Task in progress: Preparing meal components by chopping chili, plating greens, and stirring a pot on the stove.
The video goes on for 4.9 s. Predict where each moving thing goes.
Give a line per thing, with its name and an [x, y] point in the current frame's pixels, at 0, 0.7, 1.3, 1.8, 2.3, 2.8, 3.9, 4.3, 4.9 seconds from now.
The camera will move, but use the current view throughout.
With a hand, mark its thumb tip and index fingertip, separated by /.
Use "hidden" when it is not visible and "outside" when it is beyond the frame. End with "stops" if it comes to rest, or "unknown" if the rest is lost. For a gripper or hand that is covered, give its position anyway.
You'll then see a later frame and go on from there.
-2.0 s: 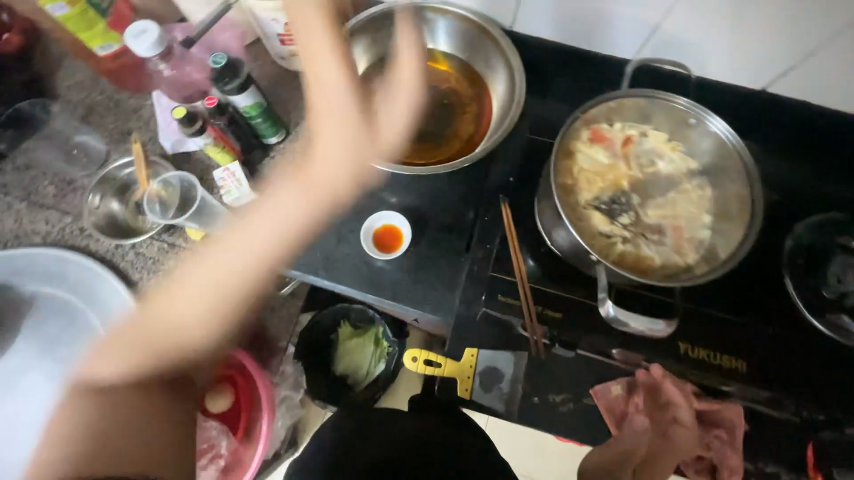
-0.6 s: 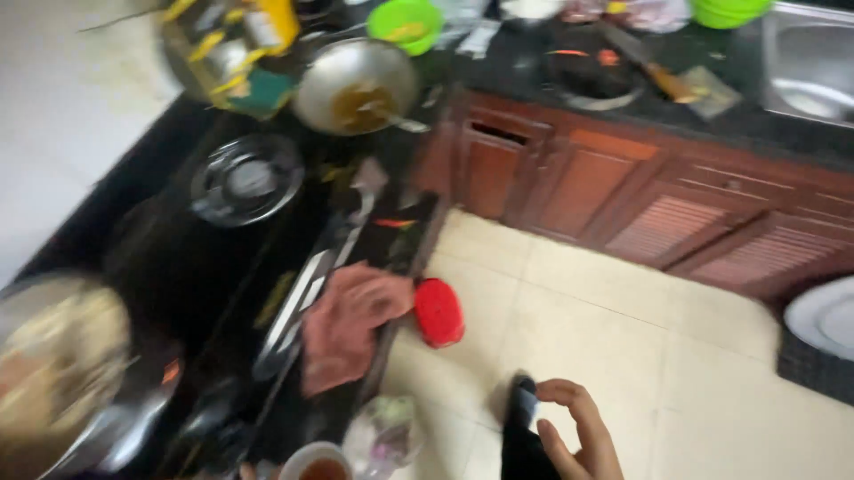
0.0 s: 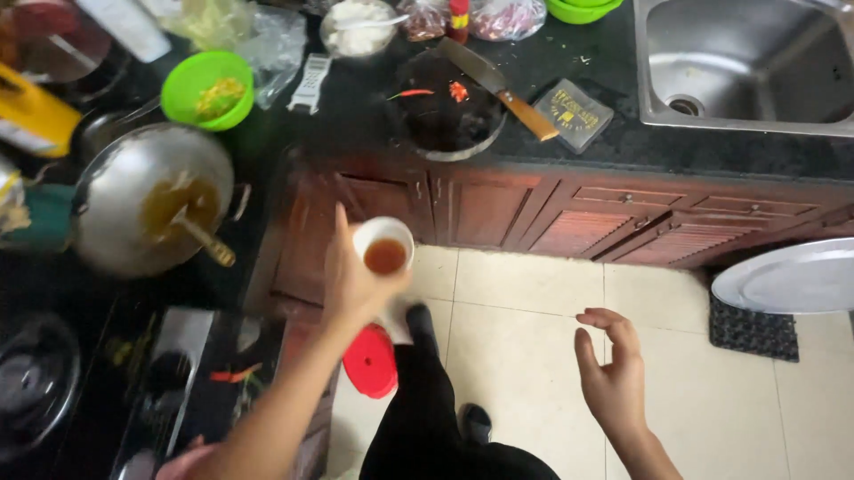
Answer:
small white sauce bowl: [384, 248] [423, 56] [422, 65] stops
cleaver with wooden handle: [496, 87] [490, 74] [508, 128] [500, 131] [482, 125] [482, 113] [477, 80] [488, 142] [479, 119]
chopped red chili: [458, 91] [458, 91] [458, 91] [458, 91] [452, 92] [455, 76] [413, 52] stops
left hand: [408, 271]/[335, 205] [430, 68]/[409, 5] [440, 93]/[443, 75] [443, 103]/[445, 81] [445, 103]/[445, 78] [444, 93]/[446, 61] [404, 78]/[409, 49] [433, 118]/[436, 101] [424, 91]/[422, 57]
right hand: [581, 335]/[577, 322] [498, 110]/[512, 92] [512, 152]/[505, 165] [508, 153]/[502, 164] [491, 144]/[487, 157] [492, 133]/[484, 143] [487, 104]/[486, 118] [502, 163]/[499, 176] [491, 141]/[486, 150]

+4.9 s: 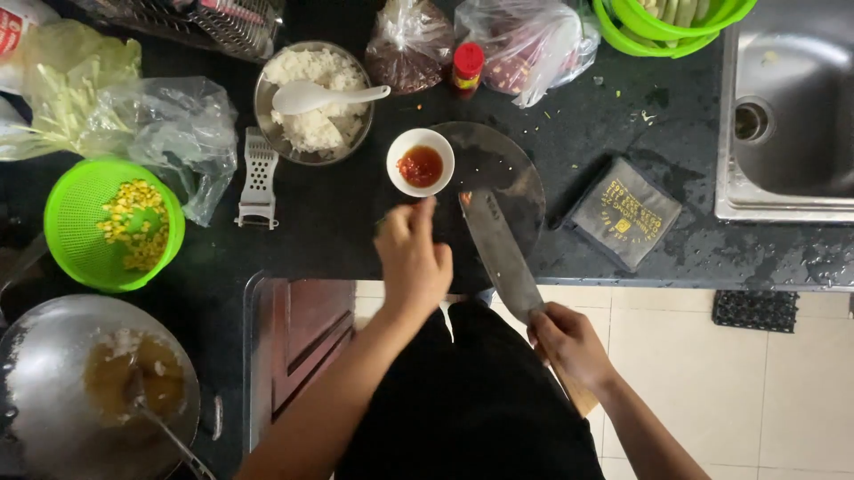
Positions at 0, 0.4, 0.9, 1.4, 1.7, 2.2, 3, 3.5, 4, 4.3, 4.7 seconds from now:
small white sauce bowl: [420, 161] [425, 161] [427, 180] [434, 188] [435, 197] [425, 213] [431, 229] [437, 239] [440, 251] [452, 251] [563, 319]
cleaver with wooden handle: [516, 287] [502, 243] [520, 255] [536, 261] [558, 256] [564, 254] [539, 237] [532, 225] [496, 199] [499, 194] [492, 215]
chopped red chili: [416, 168] [421, 167] [421, 188] [419, 194] [425, 201] [407, 216] [424, 234] [428, 242] [432, 253] [444, 252] [575, 320]
left hand: [435, 248]/[428, 197] [439, 199]/[390, 118] [439, 219]/[382, 131] [442, 227]/[390, 134] [443, 235]/[388, 145] [435, 252]/[384, 159] [443, 267]/[392, 175] [444, 278]/[399, 186] [448, 292]/[405, 190] [455, 295]/[429, 187] [560, 373]/[635, 276]
right hand: [534, 317]/[527, 329] [511, 275]/[514, 254] [526, 288]/[530, 268] [563, 293]/[554, 272] [573, 296]/[580, 269] [567, 301]/[582, 270] [541, 280]/[558, 249] [534, 269]/[549, 238] [506, 237]/[514, 208] [517, 247]/[526, 218] [575, 408]/[583, 395]

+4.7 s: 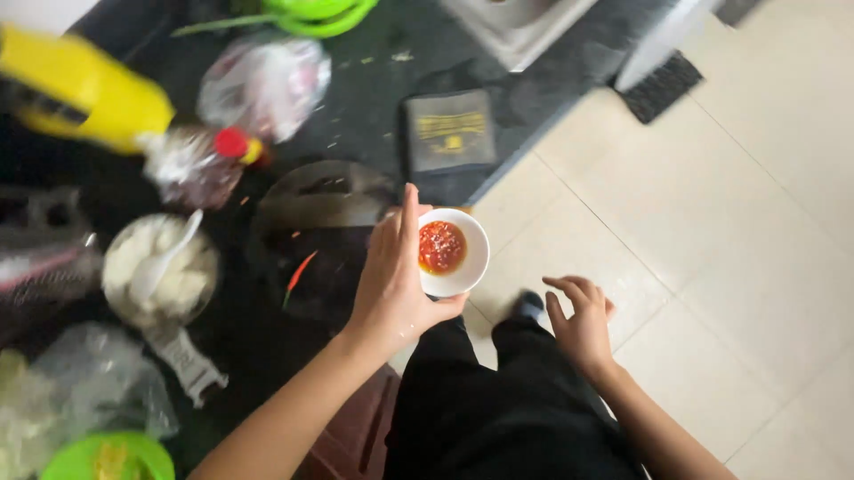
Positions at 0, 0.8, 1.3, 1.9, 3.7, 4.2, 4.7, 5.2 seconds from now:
small white sauce bowl: [448, 252] outside outside outside hidden hidden hidden hidden
chopped red chili: [439, 248] outside outside outside hidden hidden hidden hidden
left hand: [460, 295]/[412, 189] outside outside outside outside outside [784, 175]/[756, 175] outside
right hand: [547, 298]/[544, 283] outside outside outside unknown

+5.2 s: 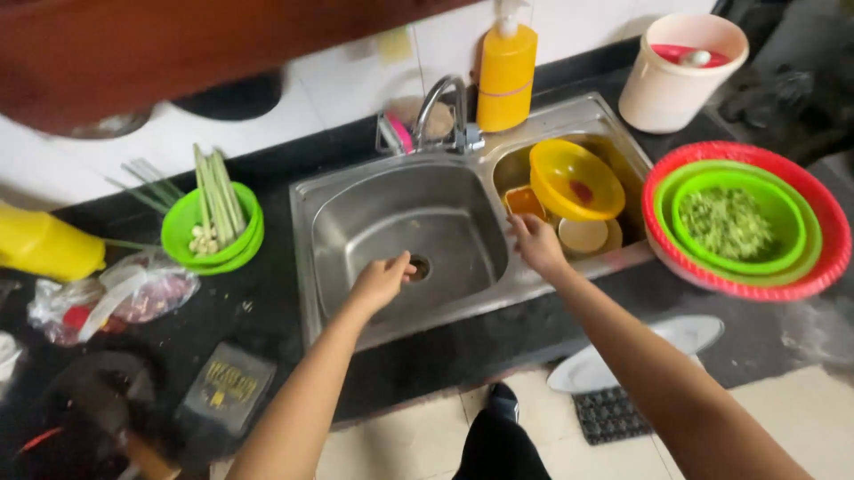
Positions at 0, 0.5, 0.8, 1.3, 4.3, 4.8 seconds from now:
left hand: [407, 254]/[413, 271] [414, 181]/[425, 202] [424, 177]/[420, 188] [417, 216]/[399, 207] unknown
right hand: [510, 215]/[509, 220] [469, 146]/[469, 156] [469, 155]/[465, 148] [470, 141]/[472, 150] unknown

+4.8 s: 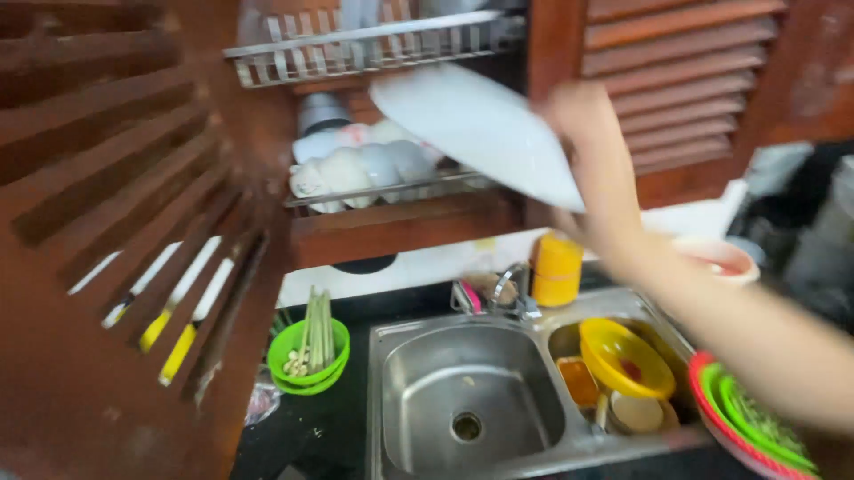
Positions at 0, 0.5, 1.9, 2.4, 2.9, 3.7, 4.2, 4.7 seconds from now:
white plate: [480, 133] outside outside [711, 464] [727, 403] [781, 398] [767, 397] [767, 400]
bunch of shredded greens: [761, 420] [761, 420] [770, 424] [777, 434] [806, 392] [776, 399] [766, 397] [754, 406]
right hand: [543, 156]/[538, 147] outside [762, 437]/[740, 384] [783, 428]/[763, 391] [811, 392]/[796, 354] [770, 376]/[757, 353] [777, 366]/[766, 360] [835, 424]/[812, 392]

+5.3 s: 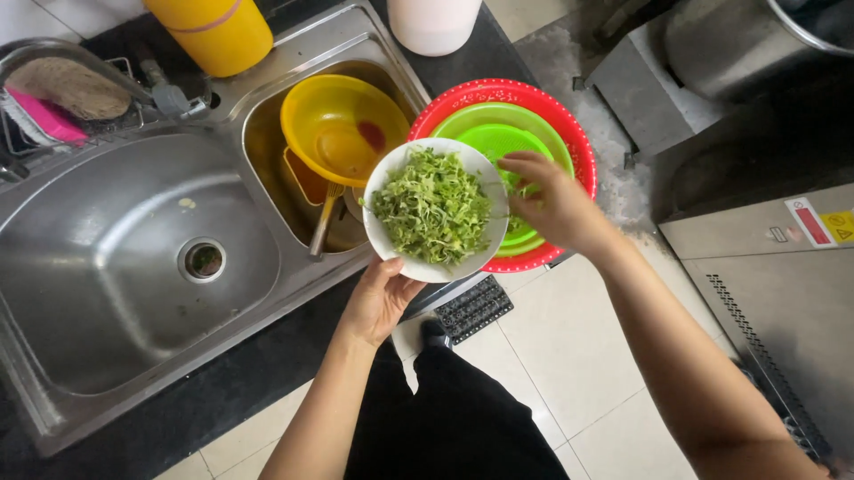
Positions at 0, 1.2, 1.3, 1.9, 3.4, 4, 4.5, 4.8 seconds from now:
white plate: [435, 209] [441, 210] [440, 211] [416, 217] [336, 283] [342, 277] [358, 268] [384, 250]
bunch of shredded greens: [431, 205] [440, 207] [438, 209] [413, 215] [333, 280] [339, 273] [357, 265] [382, 247]
left hand: [401, 257]/[402, 229] [407, 261]/[407, 231] [406, 264]/[405, 230] [385, 269]/[385, 239] [316, 345]/[312, 305] [323, 338]/[318, 299] [337, 329]/[332, 292] [359, 299]/[356, 270]
right hand: [518, 198]/[499, 162] [453, 153]/[441, 140] [464, 139]/[462, 125] [525, 191]/[507, 180] [488, 181]/[455, 178] [462, 207]/[486, 176] [502, 225]/[476, 210] [502, 201]/[492, 188]

